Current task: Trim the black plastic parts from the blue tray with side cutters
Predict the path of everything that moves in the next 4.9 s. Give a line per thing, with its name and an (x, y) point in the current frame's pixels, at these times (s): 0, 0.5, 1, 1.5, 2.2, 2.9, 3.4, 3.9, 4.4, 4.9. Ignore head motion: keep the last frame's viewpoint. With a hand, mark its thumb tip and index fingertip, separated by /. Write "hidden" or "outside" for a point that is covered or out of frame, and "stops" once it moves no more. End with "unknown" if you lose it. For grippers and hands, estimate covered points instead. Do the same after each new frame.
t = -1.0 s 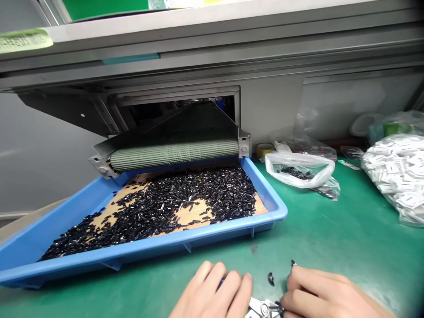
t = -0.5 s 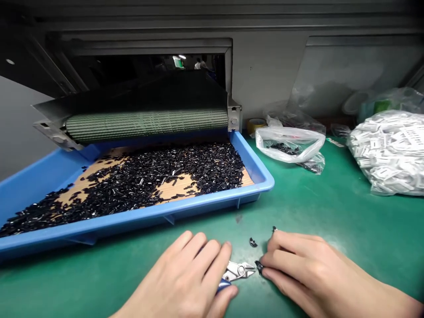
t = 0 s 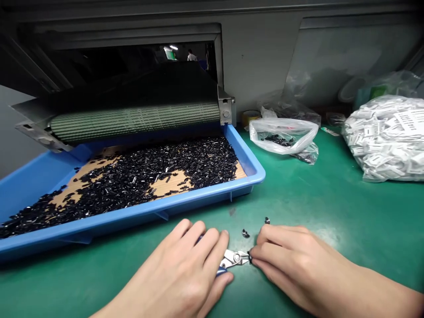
blue-handled side cutters: (232, 259) (236, 258) (222, 251) (230, 239) (237, 241) (244, 256) (244, 246) (244, 250) (244, 251) (246, 246)
small black plastic part: (250, 257) (246, 248) (243, 239) stops
small black plastic part: (268, 221) (268, 221) (268, 221) (268, 221) (268, 221) (268, 221) (265, 231) (261, 243) stops
left hand: (232, 270)/(230, 238) (234, 264)/(227, 250) (220, 261)/(219, 236) (227, 251)/(228, 225) (233, 247)/(224, 236) (241, 271)/(237, 242) (242, 257)/(238, 231) (241, 260)/(237, 234) (242, 262)/(238, 234) (247, 256)/(240, 230)
right hand: (259, 259)/(255, 268) (263, 260)/(258, 276) (250, 238)/(245, 250) (251, 240)/(248, 245) (256, 239)/(251, 248) (275, 237)/(263, 243) (272, 237)/(270, 247) (264, 235)/(263, 246) (275, 239)/(274, 250) (270, 242)/(272, 253)

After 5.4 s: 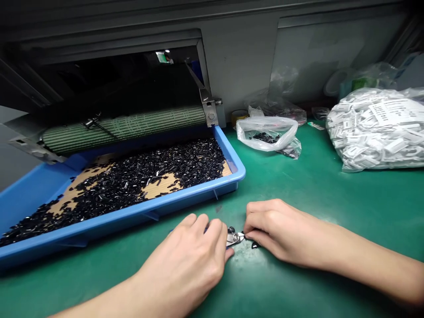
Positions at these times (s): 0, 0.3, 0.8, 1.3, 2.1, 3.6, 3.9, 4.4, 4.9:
blue-handled side cutters: (233, 238) (224, 236) (225, 258) (230, 256) (234, 253) (231, 265) (237, 274) (240, 269) (239, 265)
small black plastic part: (255, 245) (253, 248) (248, 252) (248, 254) (247, 253) (251, 245) stops
left hand: (228, 247)/(218, 244) (220, 248)/(213, 244) (223, 268)/(220, 249) (229, 266)/(225, 244) (228, 262)/(219, 249) (222, 274)/(223, 258) (228, 284)/(224, 264) (233, 283)/(230, 261) (232, 283)/(230, 257)
right hand: (250, 234)/(255, 245) (262, 252)/(267, 260) (250, 250)/(258, 256) (251, 251)/(257, 261) (250, 251)/(253, 260) (258, 229)/(259, 232) (256, 276)/(259, 275) (256, 275)/(260, 276) (261, 259)/(266, 270)

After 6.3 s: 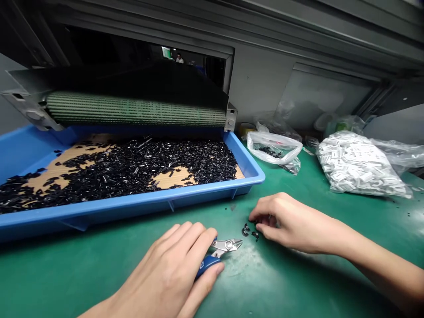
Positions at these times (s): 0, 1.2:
left hand: (216, 262)/(221, 241) (207, 267)/(211, 243)
right hand: (258, 229)/(250, 228) (279, 138)/(279, 146)

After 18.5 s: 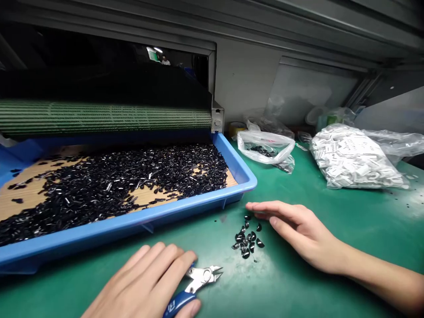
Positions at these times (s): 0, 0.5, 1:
right hand: (271, 221)/(252, 211) (267, 270)/(261, 276) (276, 271)/(265, 272)

